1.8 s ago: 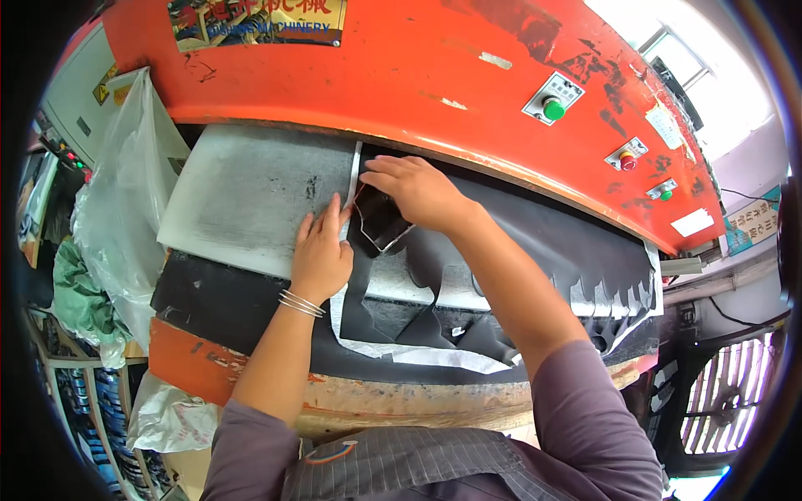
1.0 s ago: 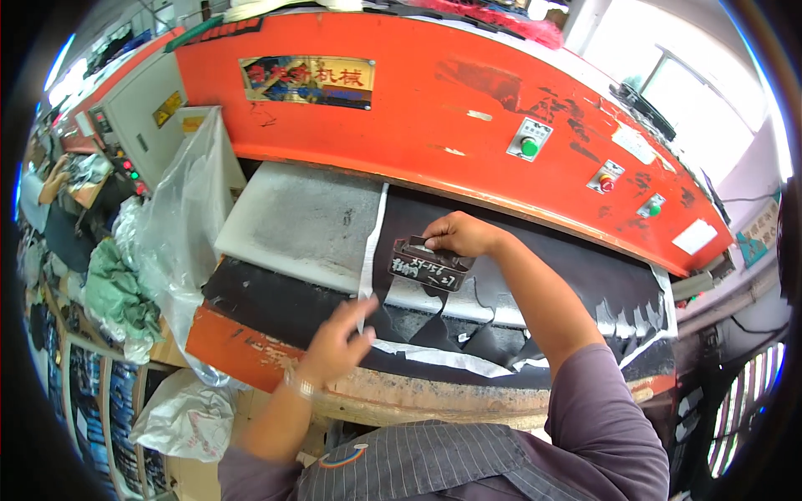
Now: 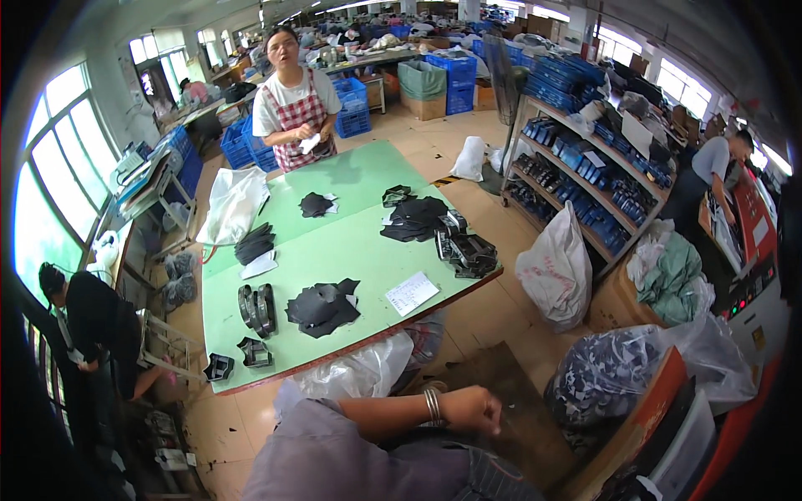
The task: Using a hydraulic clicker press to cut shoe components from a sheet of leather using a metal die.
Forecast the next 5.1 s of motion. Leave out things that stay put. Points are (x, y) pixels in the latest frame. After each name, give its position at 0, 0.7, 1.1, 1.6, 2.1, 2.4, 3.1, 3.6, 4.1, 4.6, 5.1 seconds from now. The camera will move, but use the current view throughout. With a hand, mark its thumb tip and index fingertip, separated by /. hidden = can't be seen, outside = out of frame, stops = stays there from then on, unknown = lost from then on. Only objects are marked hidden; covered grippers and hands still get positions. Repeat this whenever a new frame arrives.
metal cutting die: hidden hidden hidden hidden hidden hidden hidden (608, 480) (616, 437) (650, 453) (650, 488)
left hand: (492, 432)/(488, 430) (329, 410)/(237, 392) (452, 425)/(520, 431) (414, 365)/(412, 364) (386, 351)/(386, 352) (410, 360)/(411, 357) (422, 370)/(419, 369) (441, 392)/(439, 389) (519, 333)/(523, 333) (685, 408)/(693, 405) (653, 463)/(673, 464)
right hand: (617, 497)/(618, 497) (617, 472)/(619, 472) (609, 479)/(611, 480) (603, 457)/(607, 459) (597, 454)/(601, 456) (597, 466)/(601, 467) (589, 500)/outside (584, 497)/(606, 497) (584, 457)/(602, 457) (626, 456)/(632, 467) (637, 475)/(639, 498)

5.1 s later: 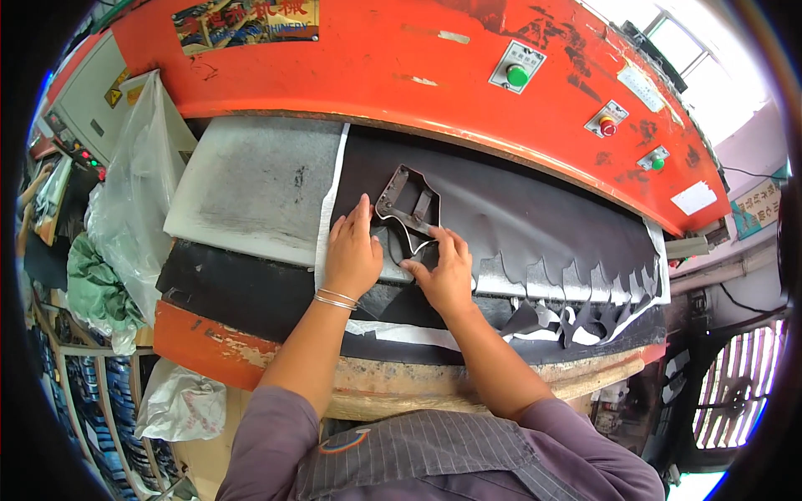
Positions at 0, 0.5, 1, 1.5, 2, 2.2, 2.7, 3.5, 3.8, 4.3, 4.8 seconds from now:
metal cutting die: (409, 208) (409, 204) (402, 204) (401, 204) hidden hidden hidden (394, 189) (369, 259) (509, 215) (509, 221)
black leather sheet: (508, 238) (508, 238) (508, 238) (492, 255) (485, 262) stops
sliding press table with wooden handle: (414, 373) (414, 373) (414, 373) (413, 375) (550, 465) (550, 465) (479, 448) (449, 362) stops
cut black leather piece: hidden hidden hidden hidden hidden hidden hidden hidden (368, 318) (377, 311) (365, 299)
left hand: (371, 238)/(360, 195) (368, 237)/(358, 191) (354, 236)/(351, 193) (357, 239)/(350, 196) (524, 254)/(514, 239) (584, 196)/(545, 205) (393, 413)/(381, 411) (342, 247)/(343, 229) (342, 263)/(355, 253) (398, 275)/(376, 230) (474, 253)/(470, 206)
right hand: (405, 264)/(436, 228) (405, 261)/(460, 217) (404, 263)/(453, 215) (402, 264)/(451, 217) (715, 263)/(716, 253) (720, 230)/(721, 239) (419, 431)/(423, 406) (384, 227)/(401, 197) (373, 301)/(371, 264) (503, 246)/(514, 223) (503, 277)/(542, 228)

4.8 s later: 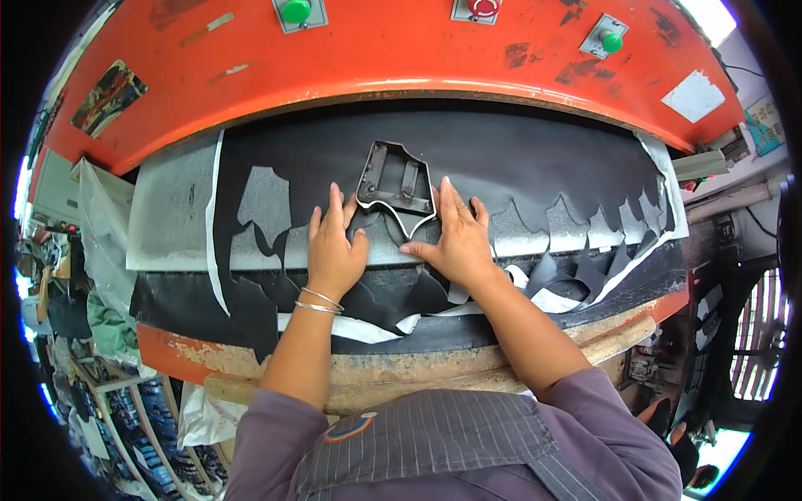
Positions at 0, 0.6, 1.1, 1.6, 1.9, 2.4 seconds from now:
metal cutting die: (397, 185) (398, 188) (398, 188) (398, 188) (398, 188) (366, 184)
black leather sheet: (457, 200) (466, 214) (461, 255) stops
sliding press table with wooden handle: (407, 369) (409, 368) (418, 384) (417, 362) (402, 358) (437, 332)
left hand: (360, 233)/(335, 184) (355, 234)/(330, 189) (293, 157)/(277, 182) (393, 378)/(387, 376) (387, 377)/(379, 377) (332, 190)/(341, 175)
right hand: (405, 253)/(450, 181) (416, 253)/(459, 181) (672, 120)/(695, 127) (411, 395)/(411, 372) (404, 375)/(405, 345) (373, 233)/(377, 192)

